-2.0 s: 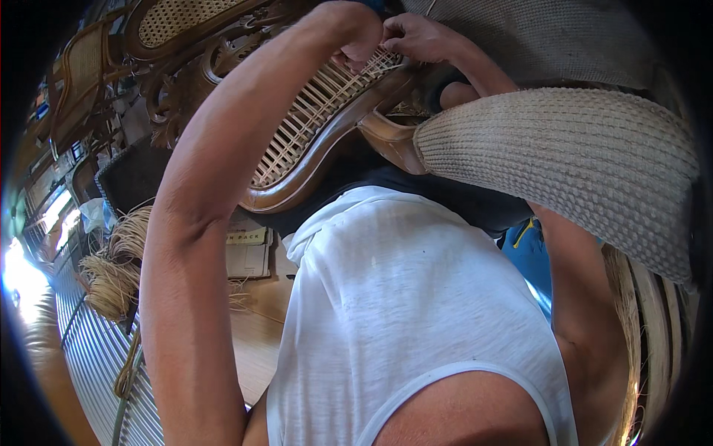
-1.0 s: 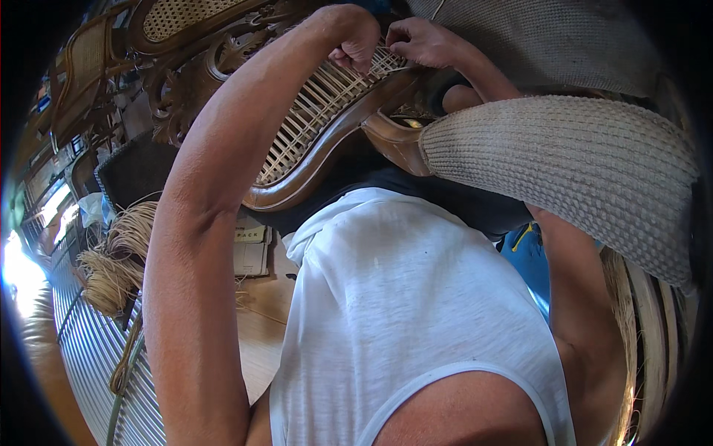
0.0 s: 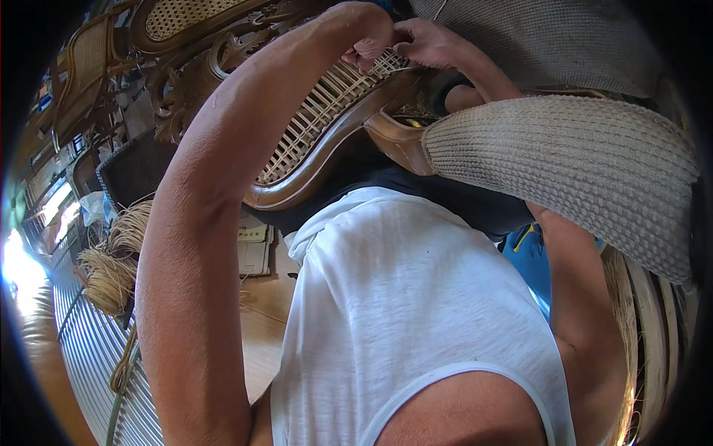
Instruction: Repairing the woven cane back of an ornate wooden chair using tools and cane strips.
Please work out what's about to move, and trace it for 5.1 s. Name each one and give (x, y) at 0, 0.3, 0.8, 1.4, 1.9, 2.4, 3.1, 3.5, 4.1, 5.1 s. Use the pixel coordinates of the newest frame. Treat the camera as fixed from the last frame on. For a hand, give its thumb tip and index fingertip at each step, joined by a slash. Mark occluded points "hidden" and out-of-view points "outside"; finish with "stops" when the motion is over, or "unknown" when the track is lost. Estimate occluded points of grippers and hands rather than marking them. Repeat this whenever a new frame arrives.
thin cane strip: (399, 65) (400, 65) hidden hidden (372, 72) (379, 70) (380, 74) (380, 76) (314, 127) (371, 85)
left hand: (365, 67)/(353, 59) (365, 65)/(355, 57) (372, 67)/(370, 55) (378, 62)/(370, 58) (354, 80)/(347, 78) (362, 81)/(350, 84) (365, 81)/(348, 82) (363, 82)/(352, 84) (239, 169)/(238, 186) (333, 116)/(318, 113)
right hand: (393, 47)/(391, 44) (392, 48)/(391, 45) (397, 50)/(392, 43) (389, 47)/(384, 42) (386, 67)/(388, 62) (387, 64)/(391, 60) (375, 72)/(384, 64) (392, 74)/(386, 68) (393, 67)/(388, 60) (407, 53)/(414, 44)

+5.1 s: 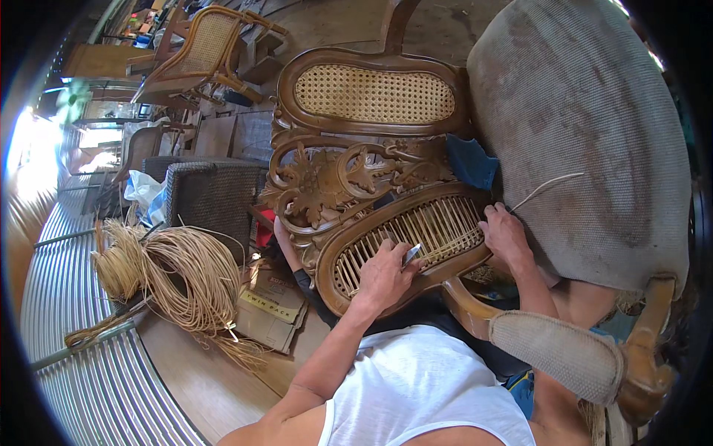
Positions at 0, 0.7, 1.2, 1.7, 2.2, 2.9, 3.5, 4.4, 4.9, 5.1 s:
small metal weaving tool: (411, 254) (425, 256) (429, 258) (417, 254) (366, 263) (408, 260) (413, 259) (422, 256) (410, 245) (429, 242)
thin cane strip: (451, 245) (458, 242) (460, 242) (454, 244) (430, 256) (454, 244) (452, 245) (455, 242) (450, 239) (460, 239)
left hand: (420, 263)/(406, 253) (434, 268)/(421, 251) (435, 265)/(425, 260) (417, 263)/(412, 260) (380, 269)/(372, 268) (416, 266)/(402, 269) (421, 267)/(408, 266) (424, 266)/(413, 262) (418, 257)/(401, 262) (435, 255)/(417, 255)

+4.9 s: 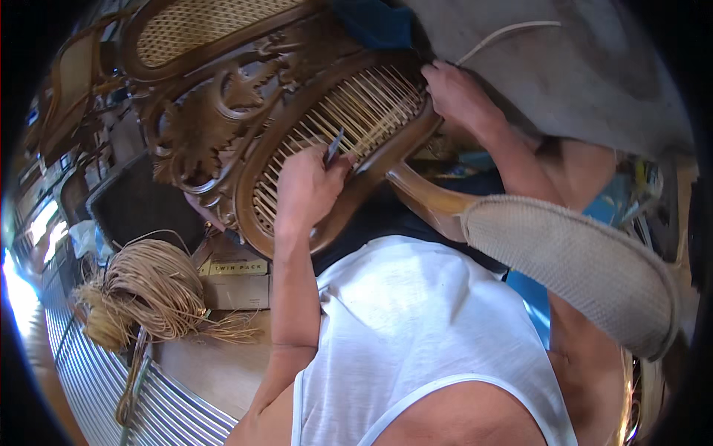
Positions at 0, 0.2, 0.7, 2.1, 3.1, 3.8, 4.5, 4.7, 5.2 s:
small metal weaving tool: (333, 147) (357, 135) (376, 140) (283, 211) (273, 220) (301, 129) hidden hidden hidden
thin cane strip: (384, 123) (397, 119) (406, 108) (371, 141) (360, 152) (399, 57) (407, 113) stops
left hand: (348, 159)/(332, 171) (369, 149)/(349, 156) (370, 155)/(359, 153) (303, 209)/(293, 227) (289, 215)/(284, 233) (298, 137)/(294, 146) (359, 113)/(353, 111) (361, 110)/(355, 109) (373, 116)/(363, 111)
right hand: (433, 85)/(429, 79) (441, 91)/(435, 84) (441, 83)/(437, 80) (437, 87)/(434, 74) (431, 85)/(426, 74) (417, 64)/(410, 72) (404, 102)/(405, 99) stops

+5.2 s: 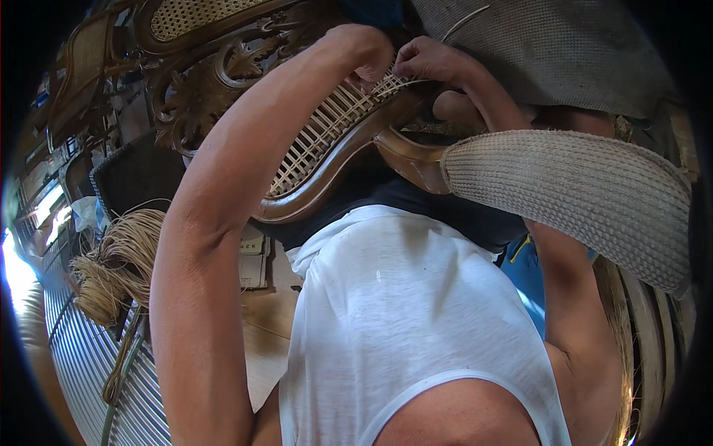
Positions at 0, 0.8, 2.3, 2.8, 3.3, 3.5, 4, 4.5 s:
small metal weaving tool: hidden hidden hidden hidden (241, 216) (250, 182) (290, 80) hidden
thin cane strip: (401, 84) (398, 93) (388, 116) (366, 100) (325, 140) (320, 145) (364, 58) (388, 56)
left hand: (365, 85)/(356, 81) (354, 101)/(352, 95) (358, 102)/(349, 100) (329, 123)/(311, 125) (262, 197)/(245, 210) (252, 221)/(236, 238) (280, 85)/(267, 85) (349, 95)/(354, 93)
right hand: (392, 73)/(396, 74) (391, 82)/(396, 82) (377, 91)/(384, 86) (374, 84)/(398, 85) (393, 89)/(387, 88) (398, 93)/(386, 91) (387, 65)/(385, 71) (406, 55)/(404, 51)

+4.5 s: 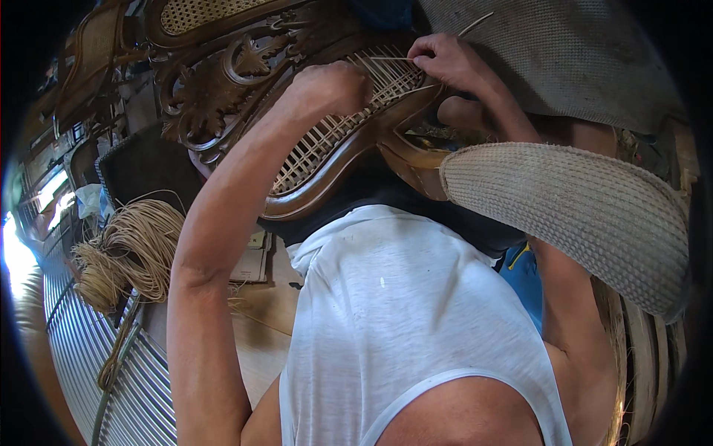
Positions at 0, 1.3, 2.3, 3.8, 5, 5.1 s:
thin cane strip: (396, 59) (419, 86) (407, 96) (416, 89) stops
left hand: (356, 97)/(361, 95) (371, 97)/(370, 91) (355, 95)/(355, 93) (355, 95)/(358, 91) (372, 89)/(380, 84) (373, 88)/(375, 91)
right hand: (414, 59)/(411, 55) (414, 64)/(413, 59) (406, 76)/(408, 74) (420, 70)/(421, 70) (417, 70)/(417, 65) (427, 73)/(428, 69)

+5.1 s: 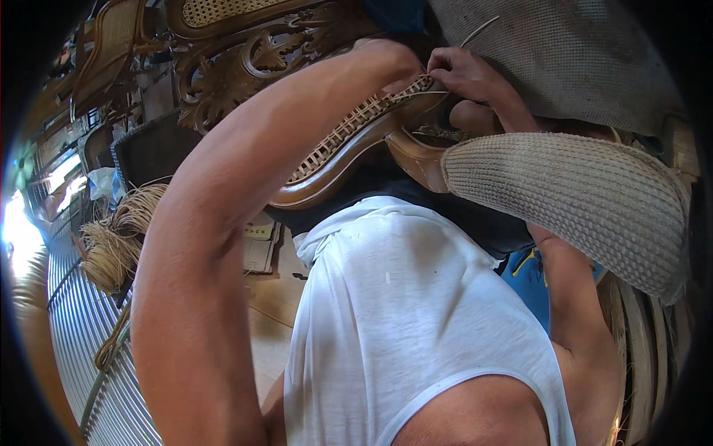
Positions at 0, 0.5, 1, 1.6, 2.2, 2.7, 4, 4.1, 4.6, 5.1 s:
thin cane strip: (426, 91) (412, 98) (406, 96) (405, 99) (405, 98) (401, 101) (381, 107) (366, 116) (334, 142) (390, 111)
left hand: (381, 88)/(382, 90) (367, 95)/(368, 97) (369, 100)/(364, 99) (368, 107)/(364, 105) (372, 107)/(361, 106) (367, 112)/(359, 109) (344, 124)/(325, 126) (325, 139)/(305, 146) (263, 199)/(248, 215) (199, 183)/(206, 193)
right hand: (433, 74)/(435, 71) (414, 89)/(412, 85) (407, 87)/(407, 85) (410, 92)/(413, 90) (411, 87)/(413, 86) (397, 94)/(401, 92) (385, 86)/(403, 89) (387, 97)/(403, 94) (406, 96)/(399, 93) (479, 89)/(475, 84)

